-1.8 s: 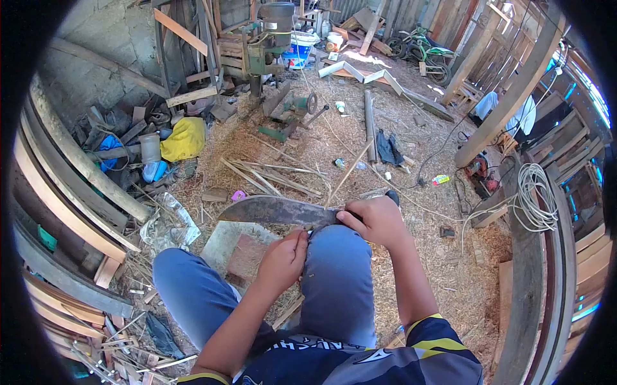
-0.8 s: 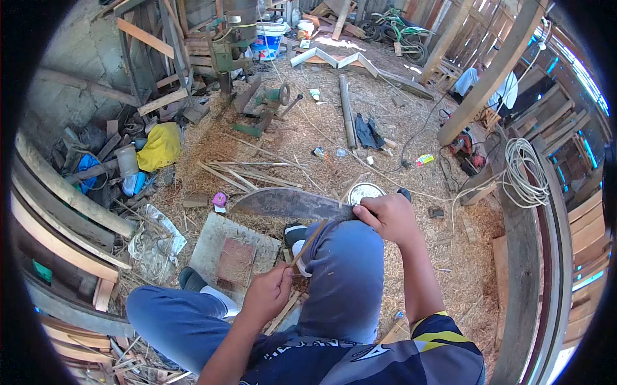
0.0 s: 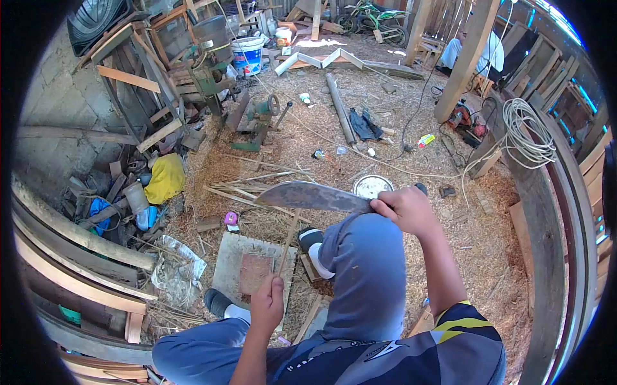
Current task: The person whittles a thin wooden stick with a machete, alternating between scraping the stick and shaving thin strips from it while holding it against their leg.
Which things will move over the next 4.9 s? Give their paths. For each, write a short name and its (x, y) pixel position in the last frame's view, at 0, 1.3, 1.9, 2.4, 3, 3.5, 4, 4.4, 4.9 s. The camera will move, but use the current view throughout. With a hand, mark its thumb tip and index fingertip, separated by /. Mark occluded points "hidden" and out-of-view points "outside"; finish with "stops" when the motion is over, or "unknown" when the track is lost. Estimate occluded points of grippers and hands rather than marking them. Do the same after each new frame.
machete with black handle: (337, 199) (302, 215) (297, 219) (288, 224) (291, 225) (317, 207) (298, 222) (324, 203) (304, 219)
thin wooden stick: (283, 256) (300, 226) (297, 230) (295, 214) (298, 233) (288, 258) (301, 231) (287, 262) (304, 232)
left hand: (278, 280)/(280, 285) (293, 246)/(298, 247) (290, 237)/(297, 240) (290, 235)/(295, 240) (296, 243)/(299, 247) (286, 264)/(287, 270) (299, 239)/(301, 246) (286, 268)/(286, 275) (305, 242)/(305, 245)
right hand: (373, 204)/(386, 211) (337, 213)/(353, 212) (331, 212)/(348, 211) (320, 216)/(340, 211) (326, 215)/(346, 212) (353, 208)/(370, 211) (332, 216)/(351, 214) (359, 208)/(371, 212) (339, 213)/(358, 213)

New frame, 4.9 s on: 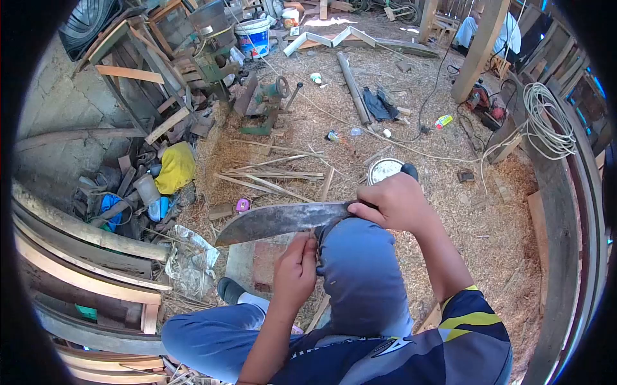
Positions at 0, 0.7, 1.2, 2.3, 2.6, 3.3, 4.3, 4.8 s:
machete with black handle: (312, 216) (332, 206) (331, 206) (326, 206) (325, 211) (328, 207) (332, 202) (336, 196)
thin wooden stick: (312, 229) (318, 225) (305, 256) (325, 219) (319, 236) (323, 229) (322, 234) (311, 250)
left hand: (313, 241)/(314, 243) (318, 236)/(320, 241) (306, 265)/(308, 265) (327, 226)/(325, 230) (319, 248)/(319, 249) (322, 242)/(322, 243) (322, 244)/(320, 245) (309, 262)/(308, 263)
right hand: (351, 210)/(372, 208) (368, 206)/(391, 205) (372, 204)/(392, 204) (367, 206)/(385, 205) (365, 207)/(384, 204) (366, 206)/(387, 204) (371, 204)/(387, 204) (376, 203)/(391, 204)

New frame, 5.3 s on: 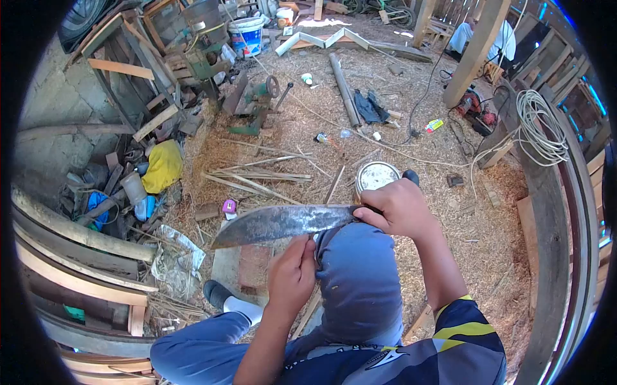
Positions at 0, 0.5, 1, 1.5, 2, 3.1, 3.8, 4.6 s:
machete with black handle: (313, 218) (324, 210) (327, 204) (327, 204) (322, 208) (313, 212) (325, 205) (318, 209)
thin wooden stick: (314, 234) (305, 236) (303, 258) (301, 255) (315, 235) (323, 199) (305, 245) (324, 224)
left hand: (313, 243)/(312, 245) (306, 246)/(304, 248) (301, 269)/(300, 270) (299, 268)/(299, 270) (312, 249)/(312, 249) (315, 225)/(313, 231) (305, 254)/(304, 256) (320, 234)/(316, 235)
right hand: (354, 215)/(375, 210) (364, 211)/(382, 209) (368, 209)/(384, 209) (366, 210)/(383, 207) (363, 211)/(380, 210) (353, 214)/(373, 212) (364, 211)/(379, 211) (360, 213)/(377, 210)

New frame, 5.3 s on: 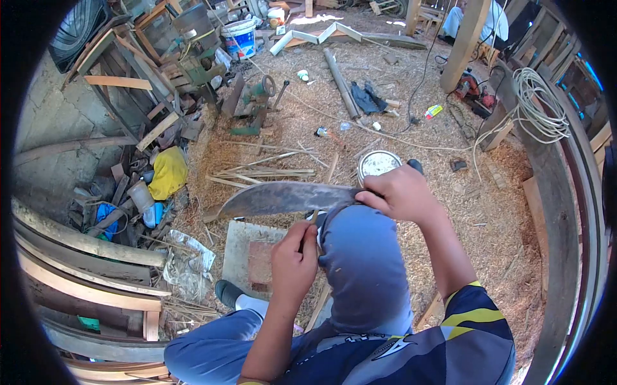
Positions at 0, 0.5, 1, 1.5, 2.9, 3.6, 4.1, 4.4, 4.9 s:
machete with black handle: (318, 197) (342, 158) (271, 144) (213, 221) (260, 265) (266, 267) (272, 266) stops
thin wooden stick: (314, 218) (264, 257) (247, 263) (208, 278) (225, 295) stops
left hand: (313, 229)/(311, 229) (259, 277)/(263, 281) (240, 284)/(256, 289) (199, 293)/(198, 288) (233, 282)/(233, 282) stops
right hand: (358, 197)/(379, 195) (376, 186)/(383, 194) (300, 191)/(325, 187) (220, 247)/(232, 249) (272, 276)/(289, 269) (278, 271)/(293, 270) (282, 270)/(298, 268) (283, 268)/(302, 267) (284, 267)/(305, 266)

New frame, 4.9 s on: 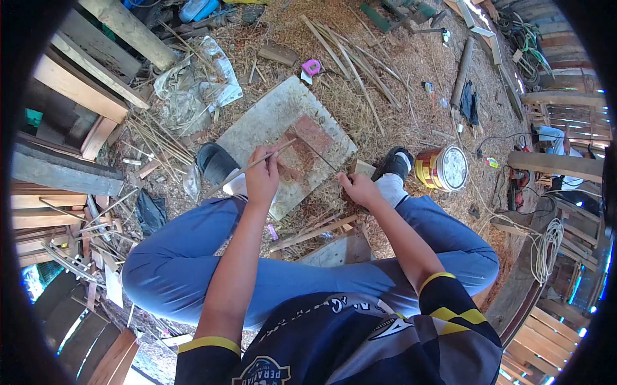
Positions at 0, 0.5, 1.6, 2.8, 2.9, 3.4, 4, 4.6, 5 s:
machete with black handle: (323, 159) (323, 161) (314, 168) (320, 163) stops
thin wooden stick: (252, 167) (248, 160) (238, 161) (246, 160) (247, 162) stops
right hand: (338, 175)/(348, 186) (338, 178)/(348, 189) (331, 185)/(339, 191) (334, 183)/(343, 192) (334, 180)/(343, 190) stops

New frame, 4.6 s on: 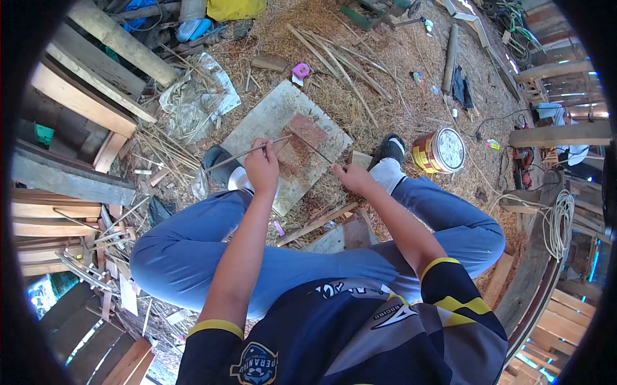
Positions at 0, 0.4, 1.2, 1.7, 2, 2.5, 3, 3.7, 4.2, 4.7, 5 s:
machete with black handle: (319, 153) (318, 153) (393, 86) (562, 38) hidden hidden outside outside outside outside outside
thin wooden stick: (248, 152) (248, 152) (262, 98) (463, 62) (568, 171) (417, 102) (353, 53) (361, 76) (357, 84) (361, 95) (376, 97)
left hand: (269, 141)/(268, 144) (271, 142)/(269, 146) (240, 103)/(244, 104) (363, 74)/(383, 87) (547, 227)/(518, 211) outside/(458, 4) outside outside/(397, 38) outside/(381, 30) (374, 7)/(389, 35) (387, 2)/(404, 35)
right hand: (333, 166)/(347, 176) (333, 168)/(342, 178) (380, 104)/(385, 123) (540, 63)/(532, 62) (567, 80)/(559, 77) unknown

